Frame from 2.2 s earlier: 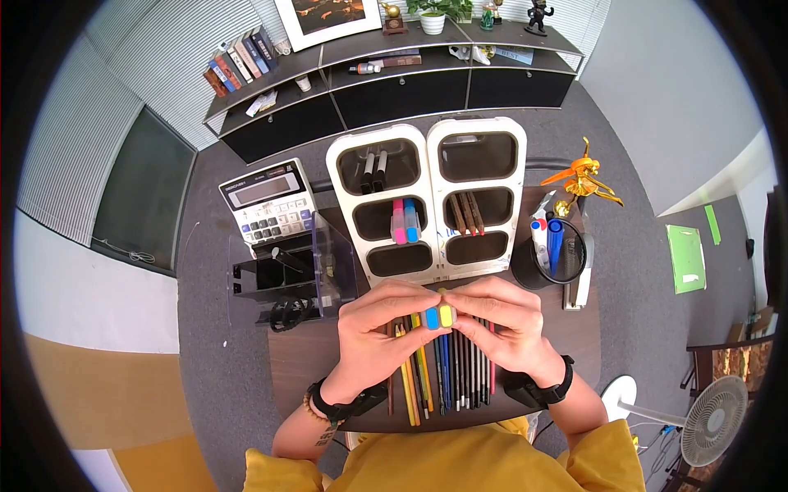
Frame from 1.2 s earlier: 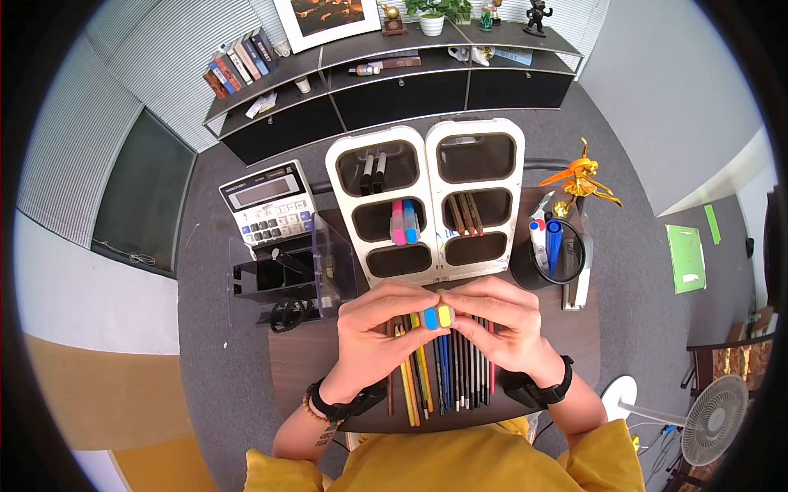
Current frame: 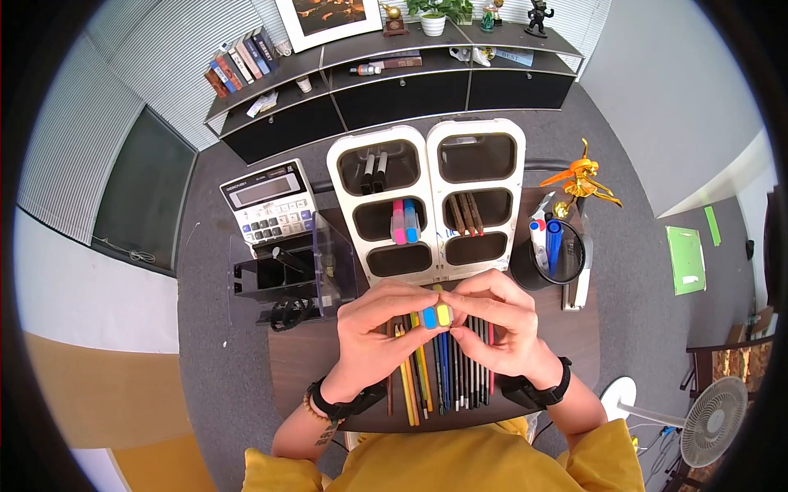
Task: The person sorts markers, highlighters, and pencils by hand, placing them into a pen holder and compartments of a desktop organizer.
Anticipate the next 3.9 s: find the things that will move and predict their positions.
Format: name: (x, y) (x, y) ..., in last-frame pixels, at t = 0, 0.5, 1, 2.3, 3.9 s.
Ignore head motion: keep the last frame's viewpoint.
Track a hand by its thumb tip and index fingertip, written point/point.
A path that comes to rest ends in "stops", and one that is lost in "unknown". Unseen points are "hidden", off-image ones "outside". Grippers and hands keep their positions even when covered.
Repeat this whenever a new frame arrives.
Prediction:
blue and yellow highlighters: (436, 315) (434, 309) (408, 306) (384, 257) (379, 223)
left hand: (440, 326)/(436, 296) (435, 324)/(429, 289) (439, 341)/(452, 312) (366, 413)/(354, 392) unknown
right hand: (456, 328)/(442, 297) (435, 341)/(448, 291) (440, 333)/(450, 305) (387, 299)/(403, 290) (448, 298)/(448, 280)

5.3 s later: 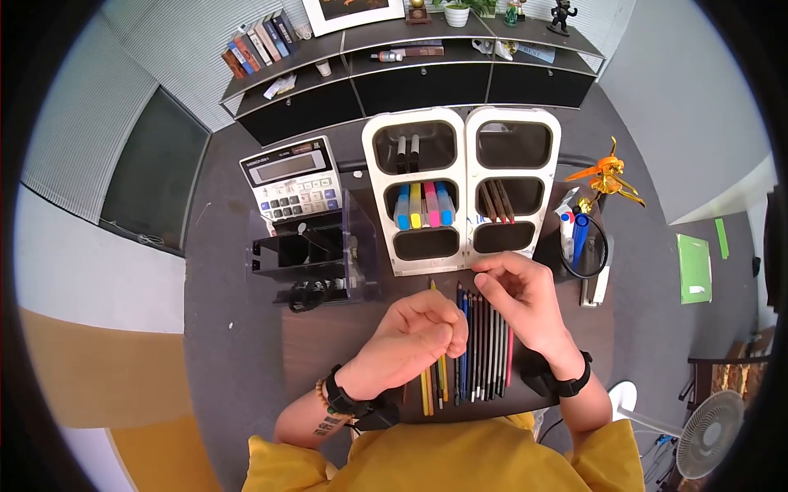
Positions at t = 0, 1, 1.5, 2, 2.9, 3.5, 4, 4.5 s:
yellow, green and brown pencils: (433, 379) (433, 379) (433, 379) (433, 379) (433, 379) (433, 379) (433, 379) (432, 338)
left hand: (443, 331)/(449, 324) (460, 322)/(457, 327) (374, 368)/(357, 400) (374, 412)/(368, 415) outside outside (469, 462)/(497, 426) (433, 402)/(446, 361)
right hand: (479, 280)/(477, 270) (486, 278)/(484, 268) (492, 282)/(487, 276) (495, 278)/(491, 278) (513, 275)/(498, 274) (511, 275)/(495, 274) (506, 269)/(498, 276) (503, 271)/(498, 279)

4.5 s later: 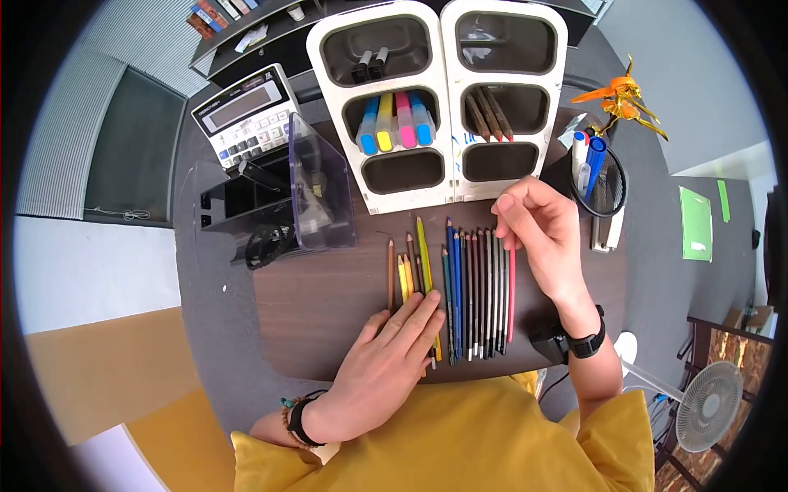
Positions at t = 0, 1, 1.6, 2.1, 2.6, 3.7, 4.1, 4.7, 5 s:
pink pencil: (512, 288) (512, 288) (512, 288) (512, 288) (514, 275) (531, 271) stops
gray pencil: (506, 292) (506, 292) (506, 292) (506, 292) (506, 292) (506, 292) (506, 292) (518, 290) (541, 286)
yellow, green and brown pencils: (419, 288) (426, 293) (436, 280) (443, 283) stops
left hand: (424, 364)/(437, 316) (434, 381)/(446, 331) (451, 369)/(463, 310) (456, 353)/(464, 340) (455, 349)/(483, 322) (469, 336)/(488, 318) (478, 338)/(491, 320) (480, 343)/(474, 334) (476, 340)/(443, 355)
right hand: (502, 204)/(495, 214) (502, 200)/(496, 214) (500, 205)/(500, 220) (520, 281)/(526, 272) (521, 327)/(518, 305) (529, 318)/(527, 306) (517, 317)/(526, 307) (520, 312)/(532, 305) (532, 314)/(546, 316)

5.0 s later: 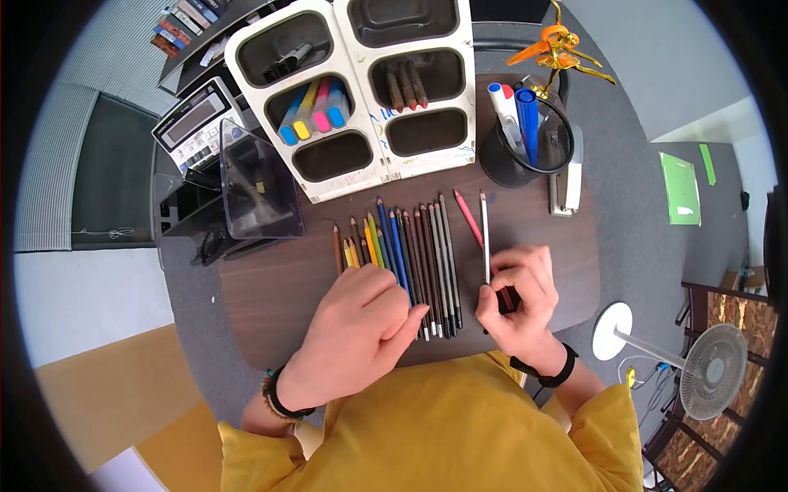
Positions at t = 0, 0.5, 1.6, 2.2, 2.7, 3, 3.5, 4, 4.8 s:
gray pencil: (486, 255) (433, 260) (351, 259) (347, 255) (343, 247) (343, 244) (353, 245) (382, 267) (346, 253)
gray pencil: (451, 260) (451, 260) (451, 260) (451, 260) (451, 260) (448, 256) (452, 256) (419, 268) (363, 260)
left hand: (417, 316)/(376, 332) (447, 277)/(459, 260) (352, 218)/(377, 240) (347, 208)/(373, 240) (348, 213)/(372, 233) (350, 212)/(373, 235) (365, 214)/(384, 237) (404, 242)/(423, 250) (328, 205)/(358, 224)
right hand: (484, 286)/(499, 287) (455, 308)/(465, 305) unknown

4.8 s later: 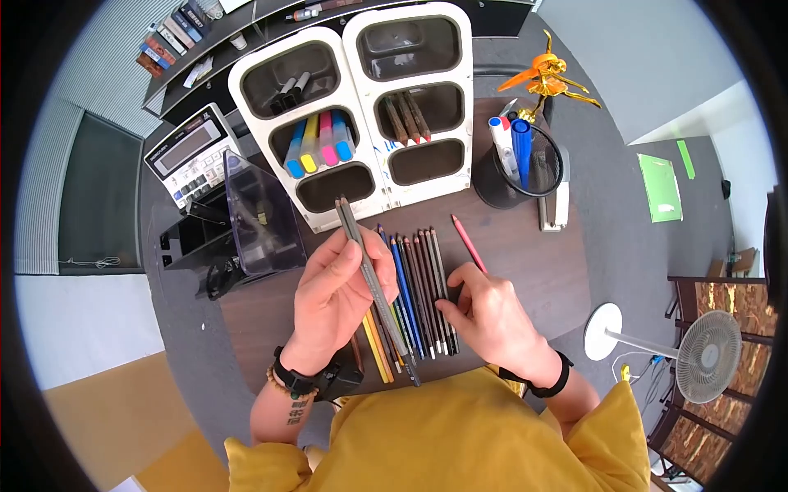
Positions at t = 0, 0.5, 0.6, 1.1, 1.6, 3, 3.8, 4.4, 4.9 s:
gray pencil: (373, 288) (377, 287) (374, 285) (380, 279) (390, 276) (393, 278) (423, 289) (428, 312) (440, 321)
gray pencil: (380, 290) (384, 289) (381, 288) (384, 279) (393, 276) (396, 278) (429, 295) (437, 323) (451, 328)
pair of gray pencils: (441, 288) (445, 285) (445, 285) (448, 286) (449, 285) (458, 289) (449, 294) (461, 319) (468, 330)
left hand: (343, 240)/(372, 256) (353, 238)/(373, 254) (350, 239)/(374, 253) (352, 236)/(383, 243) (368, 242)/(391, 240) (386, 253)/(398, 247) (440, 308)/(434, 295) (447, 335)/(451, 308) (450, 337)/(457, 312)
right hand: (448, 303)/(459, 287) (455, 303)/(462, 285) (458, 303)/(466, 285) (457, 305)/(464, 283) (457, 305)/(462, 282) (464, 303)/(464, 280) (448, 329)/(445, 311) (449, 331)/(451, 315) (445, 333)/(443, 317)

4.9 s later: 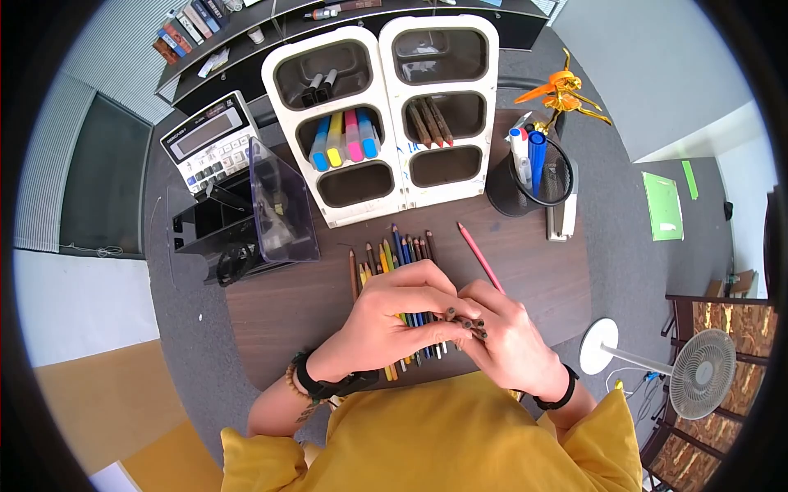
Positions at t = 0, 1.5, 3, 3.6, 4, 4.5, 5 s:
gray pencil: (452, 319) (464, 299) (430, 291) (427, 299) (414, 283) (390, 268) (406, 273)
gray pencil: (465, 323) (476, 309) (437, 291) (436, 294) (423, 283) (403, 267) (419, 270)
pair of gray pencils: (478, 328) (489, 311) (449, 292) (450, 294) (438, 285) (421, 268) (437, 267)
left hand: (461, 334)/(470, 309) (407, 279)/(415, 290) (448, 297)/(452, 277) (459, 326)/(459, 305) (443, 314)/(438, 301) (444, 309)/(441, 292) (442, 296)/(449, 276)
right hand: (455, 331)/(454, 315) (457, 311)/(453, 297) (441, 354)/(462, 345) (453, 339)/(454, 302) (410, 318)/(420, 286) (389, 307)/(395, 273) (419, 324)/(407, 284)

